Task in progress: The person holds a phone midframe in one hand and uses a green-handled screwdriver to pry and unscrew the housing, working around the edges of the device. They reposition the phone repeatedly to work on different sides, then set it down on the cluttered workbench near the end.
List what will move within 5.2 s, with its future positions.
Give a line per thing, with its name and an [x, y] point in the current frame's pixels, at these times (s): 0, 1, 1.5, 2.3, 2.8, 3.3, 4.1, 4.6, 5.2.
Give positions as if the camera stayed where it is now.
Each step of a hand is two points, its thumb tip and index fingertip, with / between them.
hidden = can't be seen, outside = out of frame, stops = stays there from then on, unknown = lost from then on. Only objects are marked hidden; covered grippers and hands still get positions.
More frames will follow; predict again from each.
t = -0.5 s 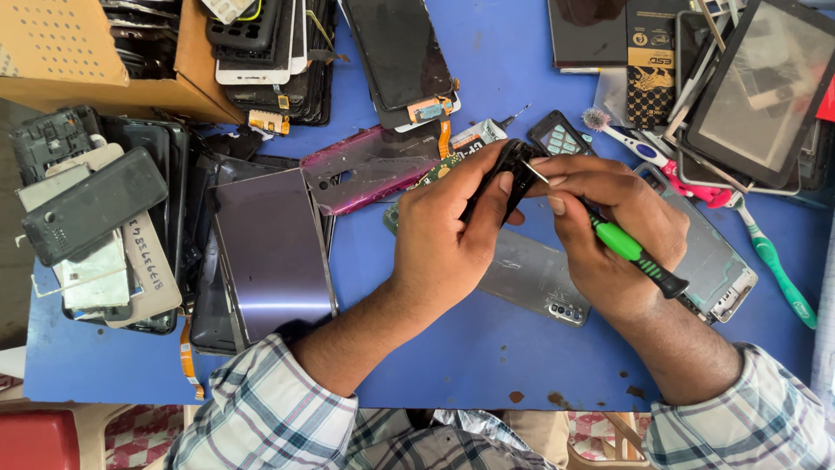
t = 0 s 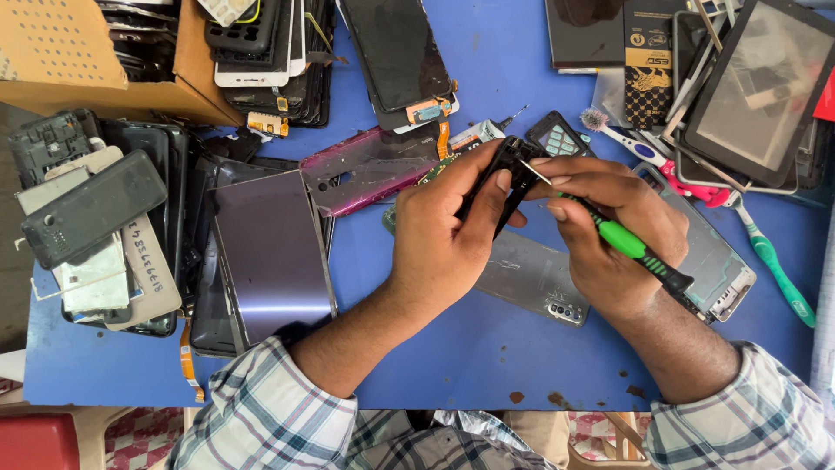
black phone midframe: [501, 184] [498, 186] [499, 187] [471, 208] [499, 200] [504, 200] [506, 202] stops
green-handled screwdriver: [617, 236] [605, 240] [620, 236] [577, 234] [657, 255] [643, 254] [640, 256] [637, 255] [657, 227]
left hand: [506, 175]/[513, 144] [502, 177]/[510, 146] [502, 177]/[510, 145] [477, 186]/[474, 157] [502, 190]/[512, 163] [509, 191]/[516, 166] [515, 197]/[526, 167] stops
right hand: [550, 191]/[567, 181] [540, 197]/[559, 188] [565, 192]/[574, 183] [526, 218]/[536, 198] [629, 267]/[584, 199] [608, 213]/[578, 201] [601, 213]/[578, 202] [598, 212]/[574, 206] [632, 188]/[578, 209]

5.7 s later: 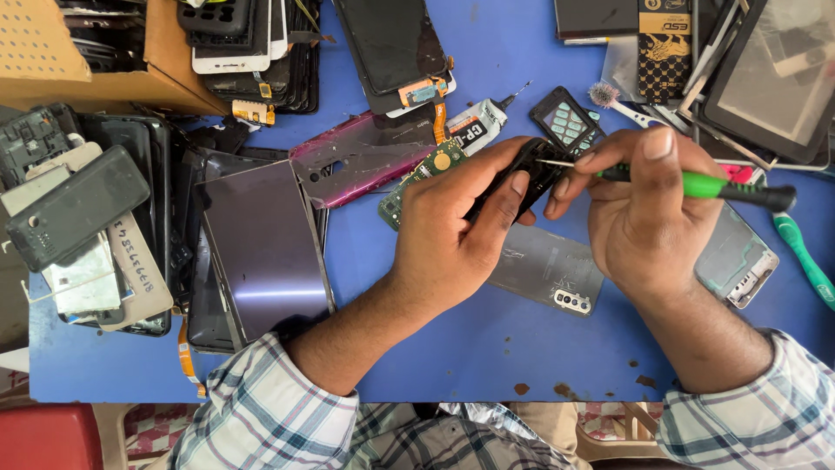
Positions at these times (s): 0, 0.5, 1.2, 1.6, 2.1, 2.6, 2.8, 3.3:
black phone midframe: [517, 180] [515, 180] [501, 188] [509, 198] [511, 197] [504, 193] [492, 201] [487, 194]
green-handled screwdriver: [684, 184] [676, 197] [630, 177] [620, 185] [635, 184] [609, 191] [602, 190] [594, 194]
left hand: [524, 177]/[535, 141] [521, 174]/[531, 136] [497, 199]/[506, 157] [526, 232]/[522, 179] [521, 221]/[525, 180] [508, 230]/[524, 198] [509, 235]/[520, 206] [497, 225]/[506, 193]
right hand: [672, 142]/[600, 178] [651, 152]/[591, 178] [588, 140]/[577, 127] [579, 139]/[576, 124] [600, 135]/[588, 130] [577, 151]/[573, 132] [566, 155]/[568, 139] [558, 158]/[562, 141]

